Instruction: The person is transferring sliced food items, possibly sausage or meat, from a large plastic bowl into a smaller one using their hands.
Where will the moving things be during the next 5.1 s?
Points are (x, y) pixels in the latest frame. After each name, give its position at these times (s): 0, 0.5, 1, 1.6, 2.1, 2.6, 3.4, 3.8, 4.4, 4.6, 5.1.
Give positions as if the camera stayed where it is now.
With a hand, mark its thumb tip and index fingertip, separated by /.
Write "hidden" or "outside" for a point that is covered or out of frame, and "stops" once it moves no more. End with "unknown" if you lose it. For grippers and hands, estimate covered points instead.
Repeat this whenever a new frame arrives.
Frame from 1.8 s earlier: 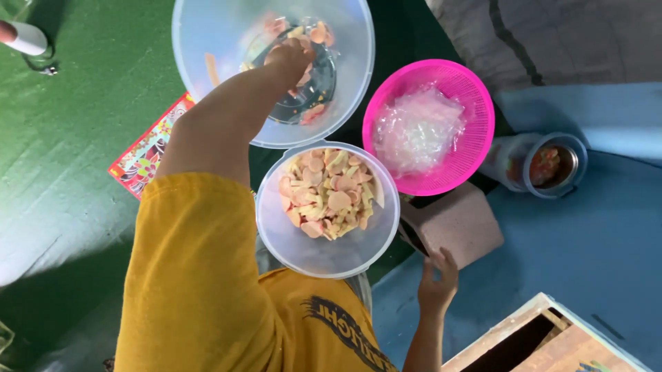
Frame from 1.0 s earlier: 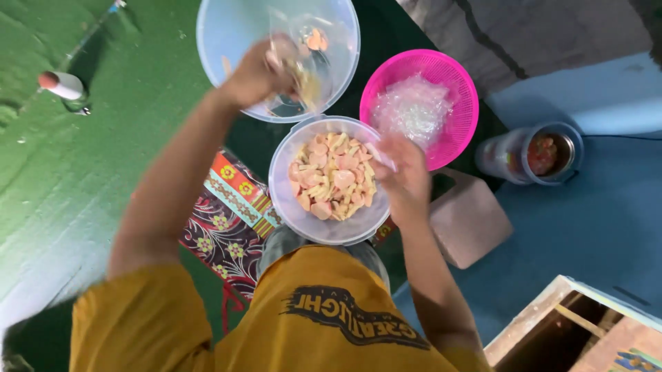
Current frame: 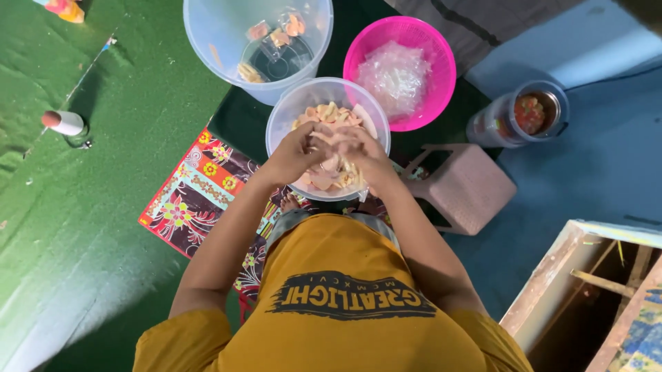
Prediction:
clear packet of sausage slices: (333, 150) (339, 145) (329, 161) (334, 147) (314, 118) (284, 28) (303, 59) (324, 119) (331, 130) (336, 133) (424, 132)
clear packet of pale yellow strips: hidden hidden hidden hidden hidden hidden (346, 78) (362, 105) (356, 128) (366, 132) (428, 165)
left hand: (328, 153)/(331, 129) (308, 156)/(311, 149) (325, 170)/(321, 168) (307, 155)/(321, 154) (293, 133)/(301, 125) (261, 156)/(264, 152) (265, 121)/(259, 107) (311, 121)/(309, 132) (326, 145)/(330, 137) (322, 141)/(325, 132) (277, 58)/(280, 36)
right hand: (341, 148)/(340, 128) (368, 146)/(368, 133) (327, 166)/(331, 162) (349, 148)/(346, 133) (342, 112)/(339, 116) (294, 9)/(289, 5) (326, 43)/(321, 45) (349, 107)/(348, 110) (337, 136)/(339, 128) (348, 136)/(347, 129) (435, 134)/(433, 138)

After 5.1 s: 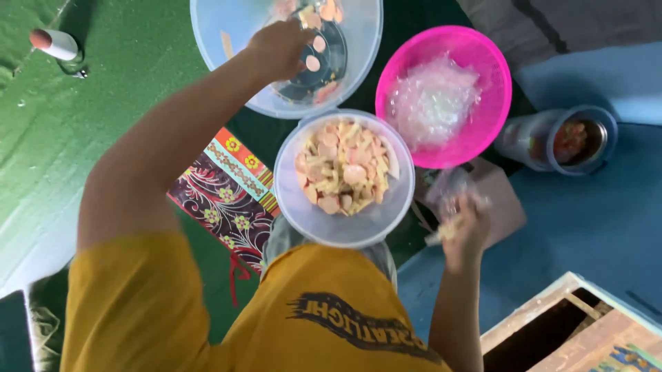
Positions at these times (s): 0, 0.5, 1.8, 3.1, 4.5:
clear packet of sausage slices: (452, 191) (442, 222) (424, 126) hidden hidden
clear packet of pale yellow strips: (447, 229) (439, 255) (340, 226) (346, 202) (341, 199)
left hand: (303, 65)/(311, 35) (309, 52)/(314, 51) (352, 236)/(357, 217) (334, 199)/(338, 199) (308, 197)/(309, 184)
right hand: (463, 197)/(460, 201) (463, 233)/(458, 237) (432, 145)/(431, 105) (353, 204)/(351, 200) (365, 198)/(368, 197)

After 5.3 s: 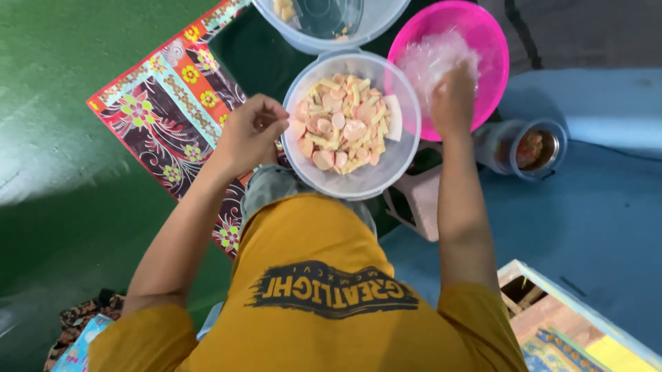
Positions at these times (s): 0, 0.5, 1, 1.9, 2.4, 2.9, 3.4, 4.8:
clear packet of pale yellow strips: (284, 8) (284, 8) (303, 32) (343, 80) (330, 139) (336, 139) (338, 134) (324, 124)
left hand: (286, 121)/(283, 119) outside outside (343, 76)/(350, 63) (322, 152)/(326, 148) (340, 158)/(334, 158) (329, 149)/(330, 145) (306, 132)/(306, 95)
right hand: (444, 82)/(456, 58) (462, 135)/(465, 130) (420, 209)/(420, 205) (373, 85)/(374, 76) (334, 155)/(331, 148) (341, 149)/(343, 146) (348, 159)/(353, 163) (342, 146)/(346, 124)

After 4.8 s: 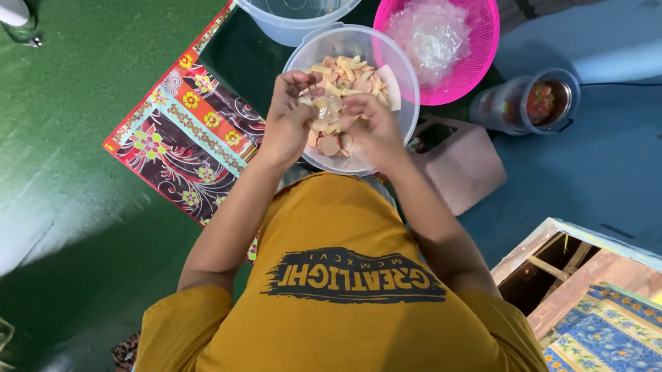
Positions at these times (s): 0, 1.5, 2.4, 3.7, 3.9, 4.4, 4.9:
clear packet of pale yellow strips: (326, 109) (350, 116) (458, 86) hidden hidden hidden hidden
left hand: (309, 114)/(302, 77) (325, 117)/(324, 112) (311, 109)/(313, 102) outside outside outside outside
right hand: (347, 120)/(346, 98) (367, 119)/(364, 109) (468, 65)/(485, 37) (465, 169)/(461, 163) (450, 168)/(445, 160) (443, 171)/(439, 166) (430, 74)/(448, 47)

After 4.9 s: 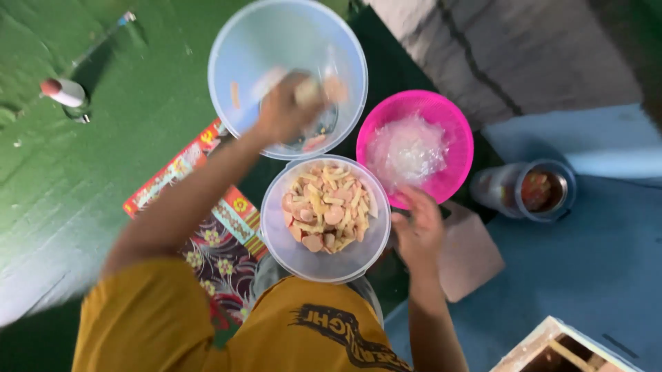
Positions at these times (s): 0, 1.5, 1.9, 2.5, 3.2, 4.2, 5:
small packet of pink sausage slices: (271, 83) (322, 257) (326, 234) (318, 238) (384, 199) (346, 217) hidden
small packet of yellow strips: (306, 92) (305, 255) (297, 233) (284, 236) (261, 243) (273, 256) (290, 237)
small packet of pink sausage slices: (333, 90) hidden hidden hidden (280, 268) (289, 276) (311, 249)
left hand: (328, 100)/(313, 79) (322, 264)/(324, 261) (316, 239)/(316, 231) (296, 244)/(294, 238) (274, 256)/(268, 237) (289, 260)/(286, 254) (303, 248)/(298, 232)
right hand: (391, 215)/(410, 190) (327, 253)/(324, 258) (331, 244)/(356, 225) (337, 232)/(340, 228) (406, 196)/(412, 200) (366, 207)/(350, 208) (345, 243)/(356, 223)

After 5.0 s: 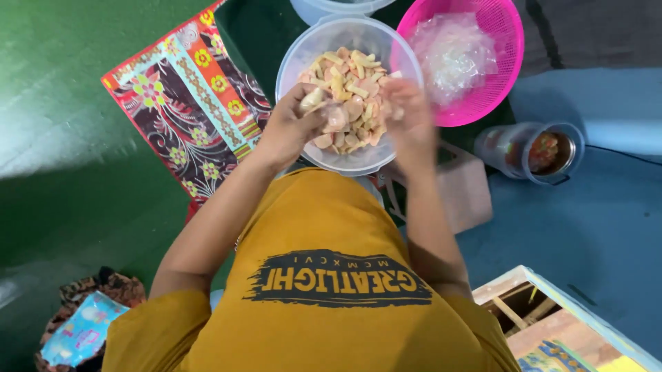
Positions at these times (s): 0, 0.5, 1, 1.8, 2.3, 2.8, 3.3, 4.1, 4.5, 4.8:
small packet of yellow strips: (313, 100) (321, 88) (334, 103) (341, 108) (340, 107) (334, 103) (366, 100) (447, 71) hidden hidden
small packet of pink sausage slices: (335, 118) (377, 115) (369, 113) (364, 133) hidden hidden hidden hidden (401, 110) (364, 113)
left hand: (326, 115)/(324, 97) (324, 109)/(309, 71) (323, 110)/(315, 101) (326, 116)/(322, 116) (314, 100)/(312, 89) (304, 98)/(302, 88) (301, 108)/(296, 106) (307, 122)/(301, 118) (343, 133)/(342, 113) (351, 118)/(348, 109)
right hand: (380, 111)/(395, 93) (395, 100)/(382, 92) (354, 105)/(359, 94) (343, 126)/(349, 124) (357, 107)/(359, 113) (361, 101)/(362, 94) (385, 96)/(387, 97) (442, 82)/(444, 66) (405, 115)/(420, 100) (368, 119)/(377, 104)

